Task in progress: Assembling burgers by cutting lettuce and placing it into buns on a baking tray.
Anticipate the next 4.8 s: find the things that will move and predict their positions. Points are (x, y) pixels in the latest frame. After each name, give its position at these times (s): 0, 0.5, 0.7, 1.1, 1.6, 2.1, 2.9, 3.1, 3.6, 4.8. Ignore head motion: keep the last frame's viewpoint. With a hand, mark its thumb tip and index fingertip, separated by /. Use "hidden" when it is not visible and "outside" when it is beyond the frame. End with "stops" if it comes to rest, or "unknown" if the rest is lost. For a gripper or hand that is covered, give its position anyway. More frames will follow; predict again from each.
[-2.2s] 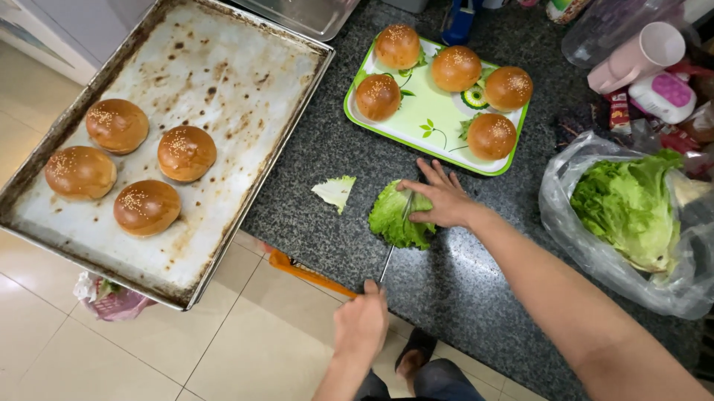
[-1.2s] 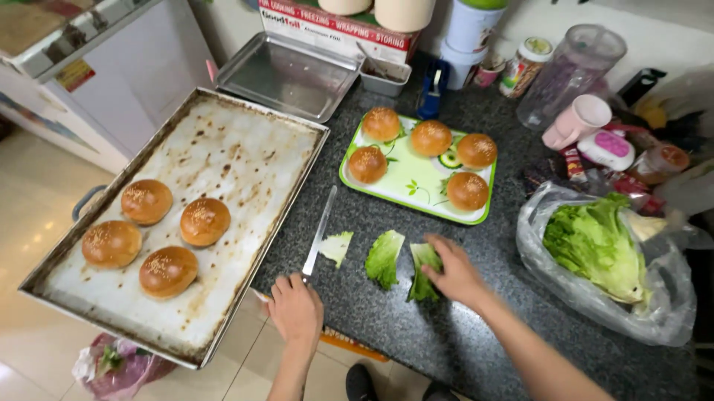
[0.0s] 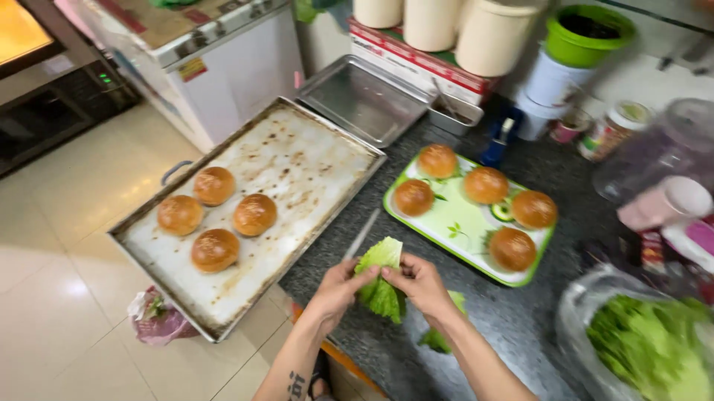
lettuce leaf half with pale tip: (380, 276) (258, 247) (184, 254) (134, 287) (180, 250) (185, 232) (180, 237) (179, 240) (175, 255) (179, 263)
sesame bun: (215, 250) (215, 250) (215, 250) (209, 248) (230, 234) (257, 229) (234, 237) (231, 243) (216, 252) (211, 260)
left hand: (374, 270)/(374, 271) (257, 246)/(260, 242) (190, 262)/(195, 255) (141, 296)/(146, 287) (191, 260)/(194, 250) (196, 242)/(194, 235) (192, 243)/(176, 211) (196, 249)/(174, 211) (131, 272)/(117, 244) (294, 256)/(297, 241)
right hand: (385, 276)/(379, 266) (272, 251)/(269, 242) (219, 249)/(228, 232) (176, 263)/(218, 215) (227, 266)/(227, 216) (237, 245)/(244, 223) (211, 261)/(235, 208) (233, 237)/(228, 210) (201, 243)/(237, 224) (458, 321)/(477, 338)

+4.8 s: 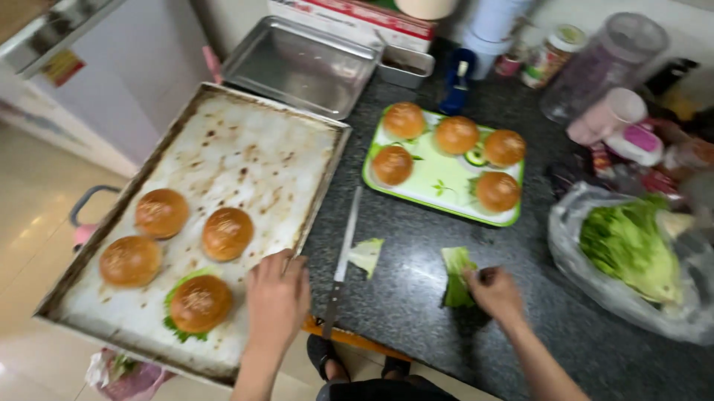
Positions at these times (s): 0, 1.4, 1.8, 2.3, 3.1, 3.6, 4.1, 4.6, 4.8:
frilly lettuce leaf half: (457, 278) (263, 241) (209, 257) (164, 272) (244, 245) (285, 252) (275, 253) (266, 250) (252, 245)
sesame bun: (228, 233) (228, 233) (228, 233) (219, 233) (267, 226) (298, 233) (282, 247) (245, 255) (225, 246)
left hand: (303, 274)/(300, 255) (250, 239)/(247, 238) (193, 252)/(179, 257) (144, 264)/(145, 277) (221, 237)/(224, 243) (271, 242)/(263, 243) (260, 246)/(202, 212) (232, 282)/(182, 234) (188, 284)/(132, 250)
right hand: (467, 275)/(484, 284) (267, 234)/(269, 235) (213, 245)/(209, 240) (188, 243)/(218, 201) (273, 258)/(259, 201) (303, 272)/(296, 200) (289, 290)/(292, 204) (284, 256)/(280, 201) (257, 245)/(272, 192)

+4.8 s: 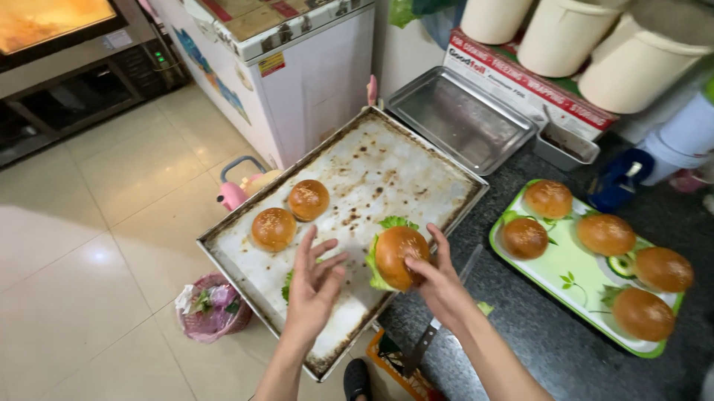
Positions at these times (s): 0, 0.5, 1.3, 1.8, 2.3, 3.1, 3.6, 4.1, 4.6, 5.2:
frilly lettuce leaf half: (377, 258) (357, 218) stops
sesame bun: (400, 256) (352, 239) stops
light green lettuce leaf piece: hidden hidden hidden hidden hidden hidden outside outside (581, 400) outside
left hand: (343, 272)/(312, 225) (282, 266)/(253, 237) (618, 342)/(626, 305) outside outside outside outside outside (489, 377)/(490, 350) (445, 355)/(437, 329)
right hand: (407, 264)/(425, 222) (341, 241)/(378, 216) (705, 388)/(713, 375) outside outside outside outside outside outside/(605, 388) outside

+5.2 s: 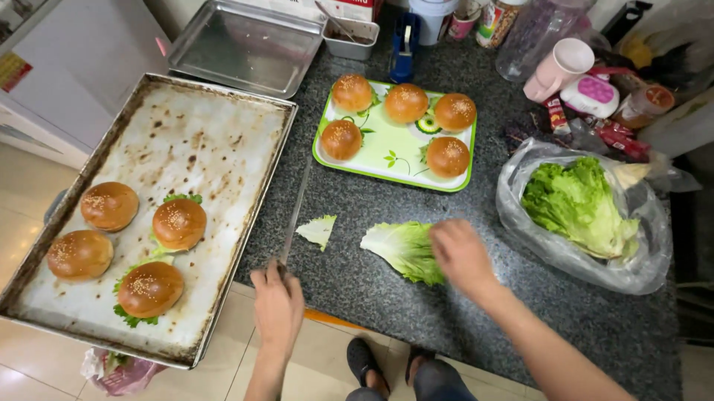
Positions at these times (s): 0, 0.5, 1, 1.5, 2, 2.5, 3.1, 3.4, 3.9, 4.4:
long serrated knife: (288, 243) (373, 290) (380, 284) (376, 289) (336, 274) (342, 239) (370, 209) (374, 210) (387, 267) (389, 292)
light green lettuce leaf piece: (411, 252) (410, 231) (414, 232) (411, 231) (409, 252) (399, 247) (390, 253) (388, 254) (381, 252) (382, 256)
pale lettuce stem piece: (377, 238) (377, 238) (377, 238) (377, 238) (333, 229) stops
left hand: (290, 278)/(277, 261) (365, 330)/(357, 333) (371, 330)/(365, 334) (363, 346)/(361, 342) (336, 333)/(326, 338) (369, 293)/(359, 288) (381, 255)/(369, 252) (374, 259)/(359, 255) (389, 327)/(379, 332) (392, 351)/(382, 355)
right hand: (435, 244)/(432, 234) (395, 260)/(396, 244) (395, 264)/(397, 238) (393, 263)/(395, 239) (410, 244)/(412, 204) (407, 241)/(429, 218) (396, 252)/(410, 240) (403, 256)/(398, 239) (400, 259)/(400, 229) (406, 280)/(400, 262)

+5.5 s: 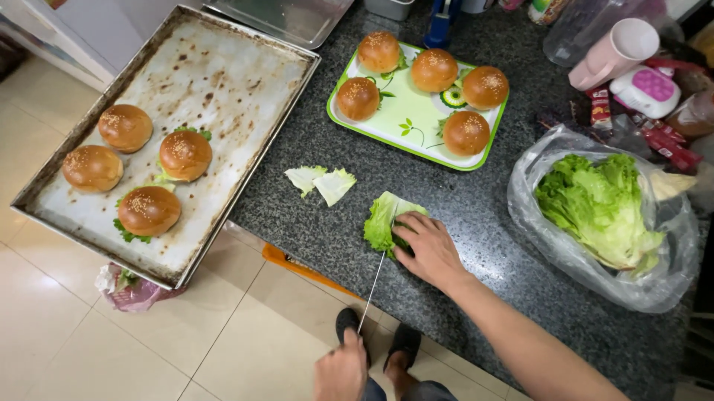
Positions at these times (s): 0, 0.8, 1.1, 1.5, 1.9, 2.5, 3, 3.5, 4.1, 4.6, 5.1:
long serrated knife: (373, 287) (330, 221) (314, 194) stops
sesame bun: (93, 168) (93, 168) (93, 168) (93, 168) (93, 168) (93, 168) (93, 168) (82, 169) (107, 158) (103, 157) (77, 160)
light green lettuce leaf piece: (380, 222) (371, 236) (371, 236) (381, 235) (385, 248) (200, 222) outside outside outside outside outside
ruffled lettuce leaf half: (409, 218) (415, 242) (418, 241) stops
left hand: (359, 344)/(347, 343) (316, 318)/(307, 307) (311, 238)/(300, 237) (377, 243)/(362, 232) (383, 241)/(380, 237) (211, 216)/(212, 218) outside/(3, 205) outside (5, 170)/(13, 167) (13, 168)/(14, 162) (5, 168)/outside
right hand: (398, 250)/(395, 232) (415, 250)/(415, 235) (425, 247)/(424, 237) (449, 243)/(445, 232) (410, 219)/(402, 204) (334, 177)/(351, 189) (90, 168)/(104, 146) (59, 189)/(91, 135) (85, 189)/(96, 134) (48, 195)/(95, 133) (21, 189)/(67, 126)

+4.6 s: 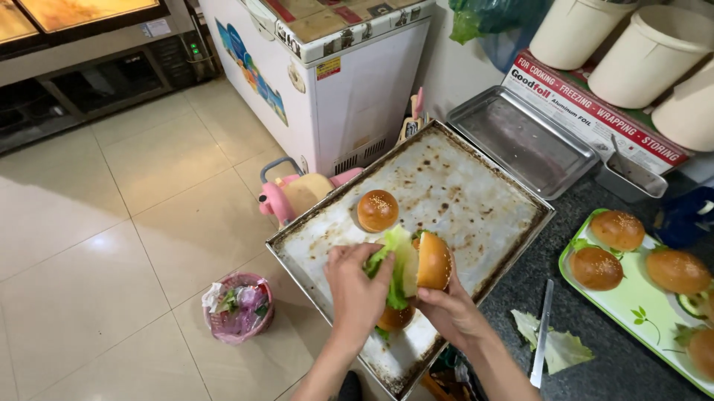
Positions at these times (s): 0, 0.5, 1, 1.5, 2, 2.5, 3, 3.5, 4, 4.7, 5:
sesame bun: (430, 263) (424, 264) (373, 248) (342, 250) (336, 249) stops
sesame bun: (377, 211) (377, 211) (377, 211) (377, 211) (377, 211) (377, 211) (377, 211) (377, 211) (374, 205) (409, 230) (432, 250)
light green lettuce leaf piece: (393, 265) (390, 265) (342, 250) (317, 254) (341, 263) stops
ruffled lettuce leaf half: outside outside outside outside outside outside (546, 306) (370, 218) (306, 217) (383, 233) (405, 252)
left hand: (392, 260)/(383, 249) (383, 255)/(359, 219) (308, 245)/(287, 222) (285, 262)/(268, 243) (442, 269)/(440, 249) (541, 309)/(545, 289) (540, 325)/(553, 269) (378, 237)/(371, 232) (311, 230)/(308, 226) (384, 244)/(380, 232) (404, 250)/(396, 238)
right hand: (417, 299)/(429, 238) (422, 296)/(431, 233) (380, 252)/(390, 215) (344, 249)/(368, 221) (620, 356)/(642, 351) outside (548, 320)/(538, 303) (421, 224)/(423, 216) (360, 216)/(396, 183) (406, 246)/(405, 210) (427, 272)/(415, 244)

